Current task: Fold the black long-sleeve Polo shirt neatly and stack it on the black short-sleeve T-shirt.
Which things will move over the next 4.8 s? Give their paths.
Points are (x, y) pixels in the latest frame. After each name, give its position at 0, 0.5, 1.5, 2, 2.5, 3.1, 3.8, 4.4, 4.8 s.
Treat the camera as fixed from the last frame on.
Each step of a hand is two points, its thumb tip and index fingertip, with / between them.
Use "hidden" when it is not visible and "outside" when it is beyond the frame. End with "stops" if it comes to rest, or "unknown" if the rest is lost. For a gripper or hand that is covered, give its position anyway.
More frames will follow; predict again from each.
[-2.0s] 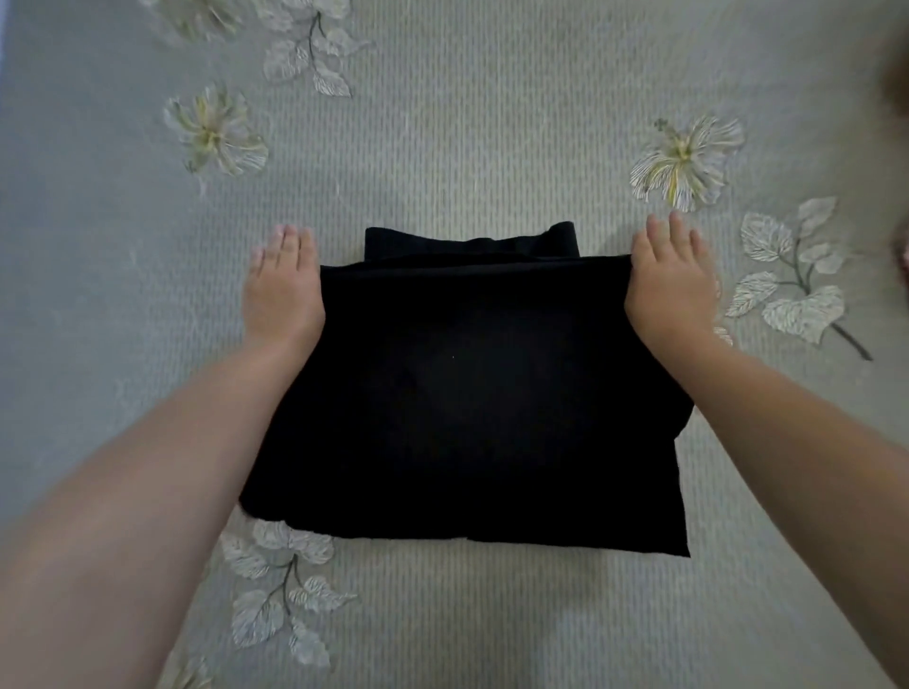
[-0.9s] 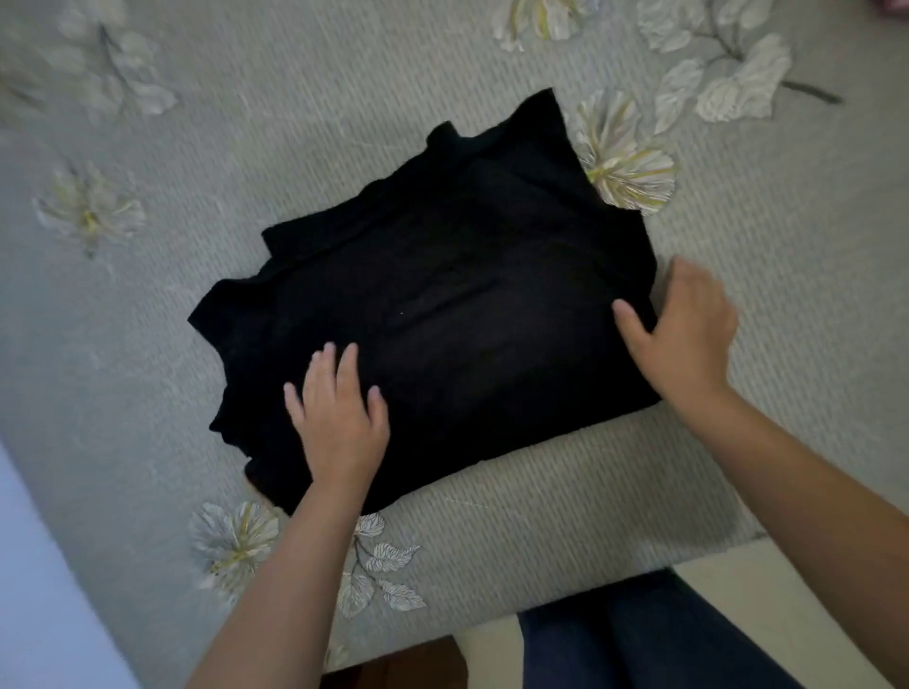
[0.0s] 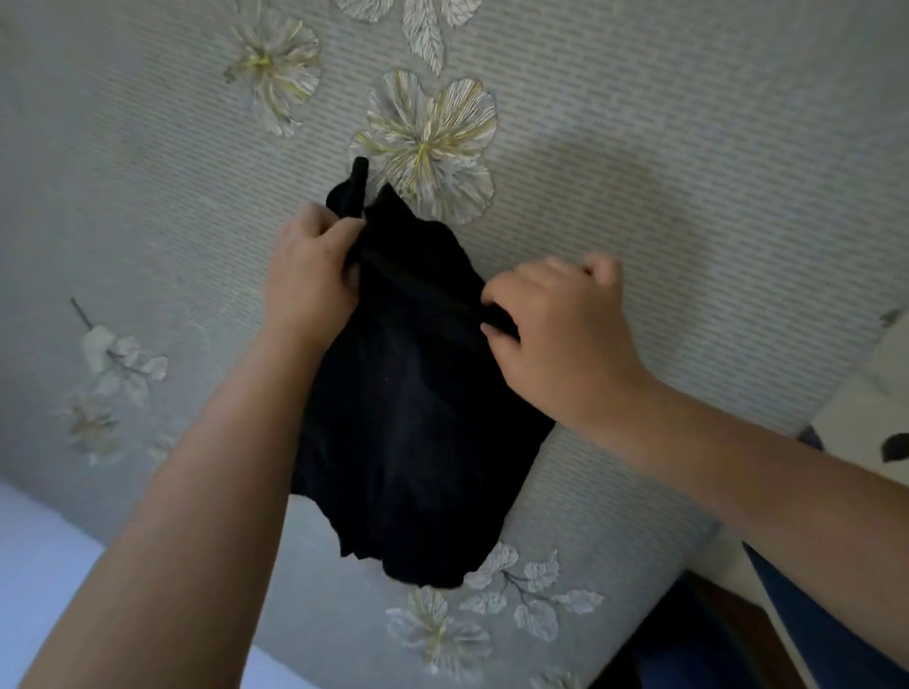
black long-sleeve polo shirt: (419, 398) (366, 483) (397, 563) hidden hidden hidden hidden hidden hidden
left hand: (345, 256)/(354, 235) (297, 555)/(300, 515) (396, 547)/(403, 514) unknown
right hand: (496, 325)/(497, 313) (451, 638)/(428, 605) (498, 575)/(440, 522) unknown

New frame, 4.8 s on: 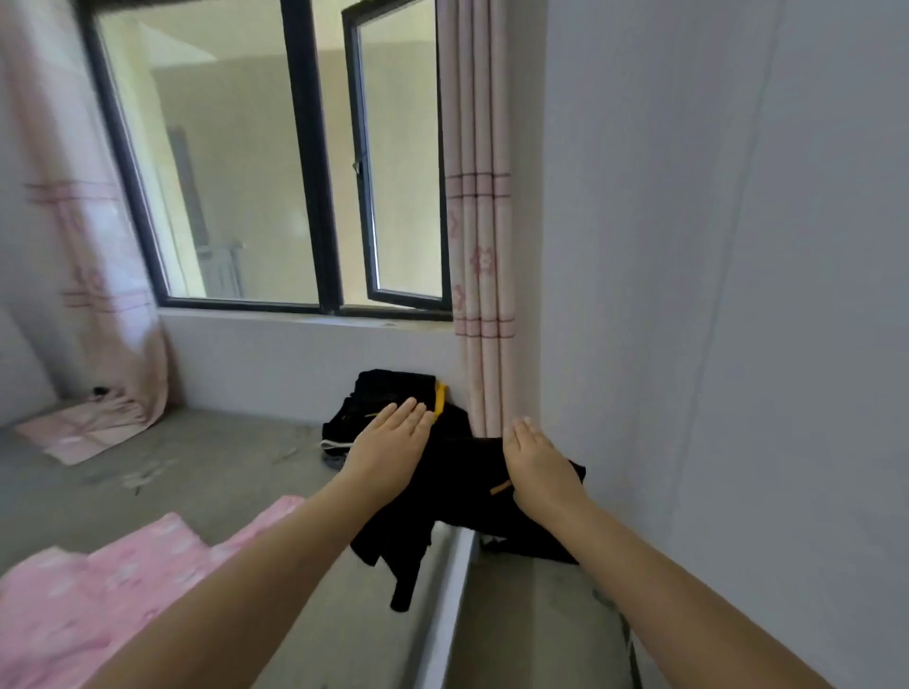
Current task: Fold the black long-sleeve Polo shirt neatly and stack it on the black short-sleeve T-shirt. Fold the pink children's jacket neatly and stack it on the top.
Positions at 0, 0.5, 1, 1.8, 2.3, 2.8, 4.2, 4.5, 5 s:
black long-sleeve polo shirt: (457, 490) (380, 445) (383, 409) (387, 405) (383, 416) stops
pink hooded children's jacket: (99, 590) (99, 590) (99, 590) (99, 590) (99, 590) (132, 637) (313, 540) (331, 526) (305, 502)
left hand: (416, 435)/(433, 395) (350, 387)/(359, 366) (357, 365)/(362, 353) (368, 430)/(370, 413) (303, 507)/(287, 501) (237, 666)/outside (263, 488)/(252, 491) (340, 513)/(332, 528) (274, 457)/(270, 466)
right hand: (526, 464)/(501, 411) (420, 396)/(405, 391) (407, 365)/(402, 367) (401, 427)/(395, 407) (335, 476)/(324, 471) (253, 604)/(224, 602) (362, 481)/(356, 480) (385, 475)/(383, 475) (341, 420)/(341, 426)

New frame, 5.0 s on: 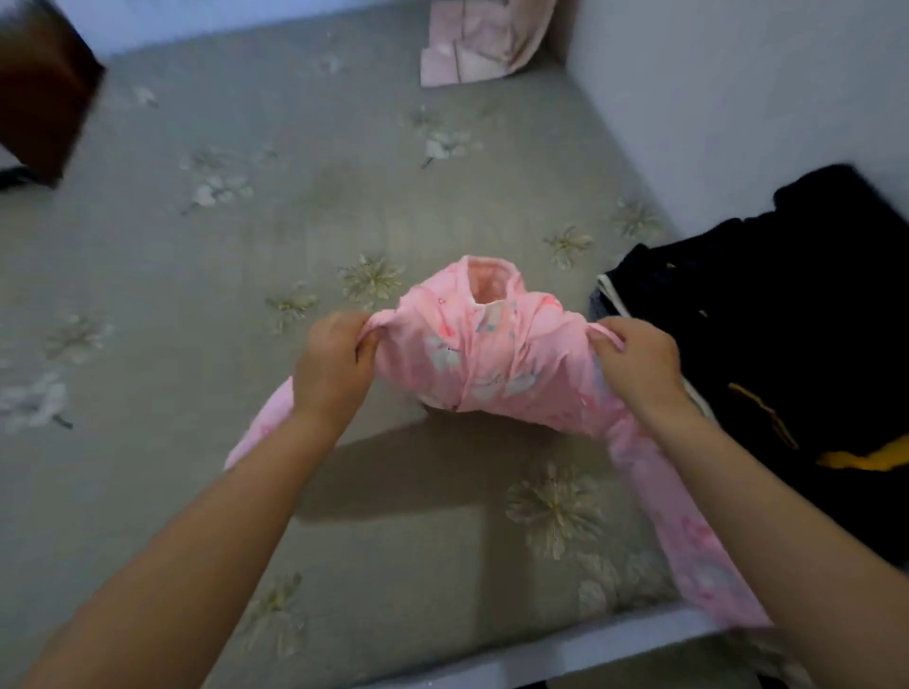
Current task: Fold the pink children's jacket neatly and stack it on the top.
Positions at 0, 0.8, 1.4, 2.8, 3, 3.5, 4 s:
pink hooded children's jacket: (483, 362) (270, 478) (296, 432) (302, 518) (313, 528) (323, 539) (311, 533)
left hand: (369, 322)/(364, 327) outside (123, 334)/(128, 360) (230, 581)/(230, 584) (299, 463)/(300, 451) (342, 473)/(339, 434) (209, 540)/(209, 526)
right hand: (590, 323)/(589, 329) (145, 275)/(256, 314) (341, 300)/(344, 326) (424, 531)/(440, 543) (444, 463)/(470, 491) (478, 462)/(495, 474) (361, 536)/(344, 506)

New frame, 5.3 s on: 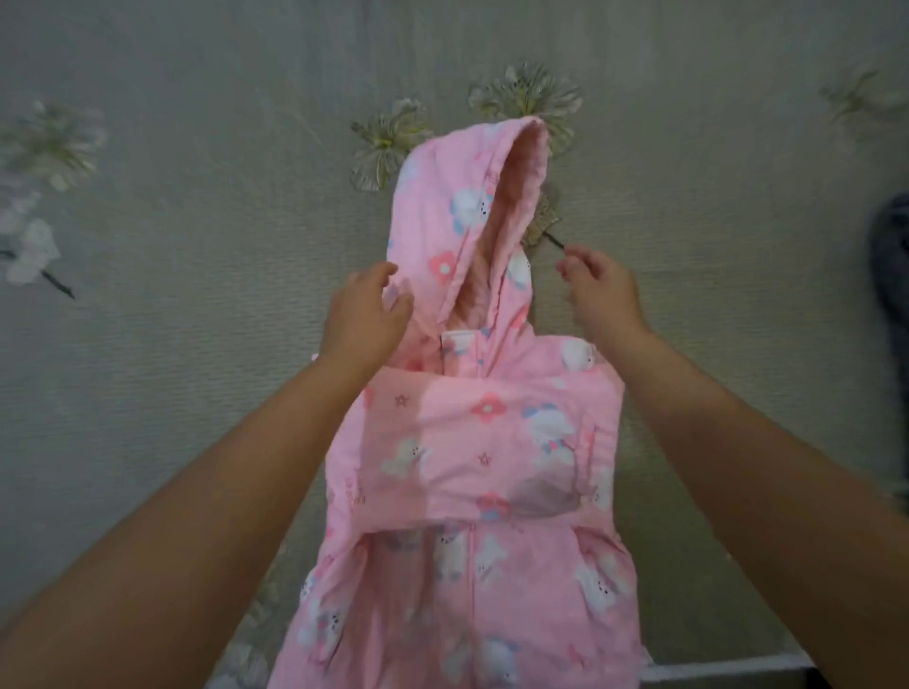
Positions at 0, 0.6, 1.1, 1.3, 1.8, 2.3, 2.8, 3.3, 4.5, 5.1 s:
pink hooded children's jacket: (469, 476) (473, 435) (483, 544) (488, 572) (469, 559) (447, 681) outside outside (450, 445) (471, 457)
left hand: (403, 289)/(395, 265) (366, 236)/(378, 242) (493, 440)/(494, 430) (446, 456)/(476, 406) (441, 564)/(435, 553) outside/(413, 643) outside/(300, 681) outside/(282, 653) (418, 507)/(421, 441) (423, 548)/(433, 507)
right hand: (568, 260)/(561, 252) (520, 245)/(521, 233) (628, 527)/(605, 514) (638, 460)/(613, 448) (489, 449)/(492, 357) outside outside outside/(627, 662) (502, 502)/(496, 485) (512, 529)/(510, 507)

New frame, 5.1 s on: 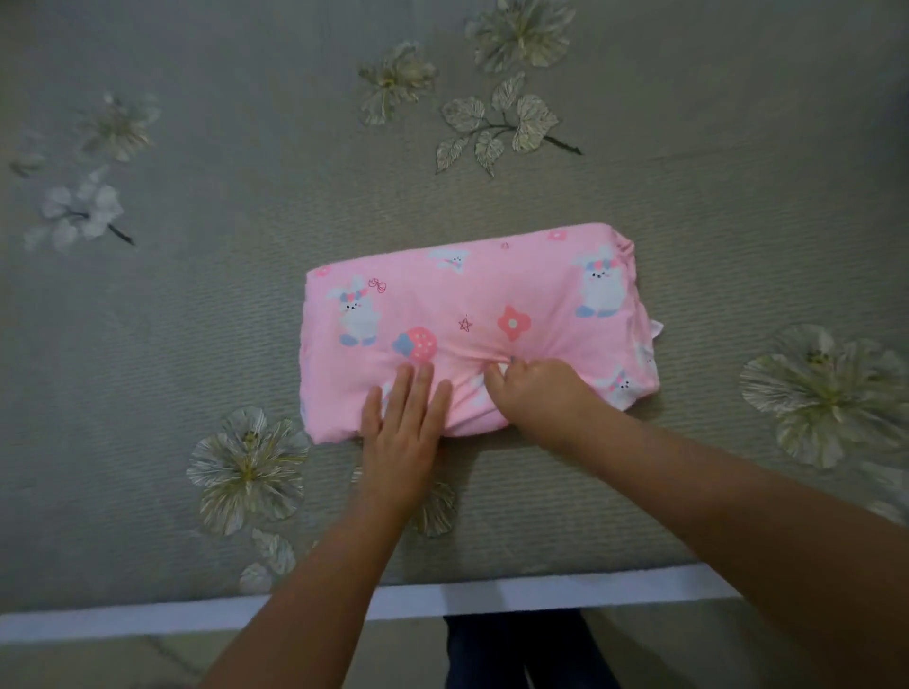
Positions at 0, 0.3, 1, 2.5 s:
pink hooded children's jacket: (476, 330) (476, 324) (476, 294) outside
left hand: (435, 427)/(440, 379) (419, 376)/(434, 345) (415, 372)/(427, 348) outside
right hand: (523, 399)/(520, 380) (548, 432)/(531, 387) (532, 362)/(510, 325) outside

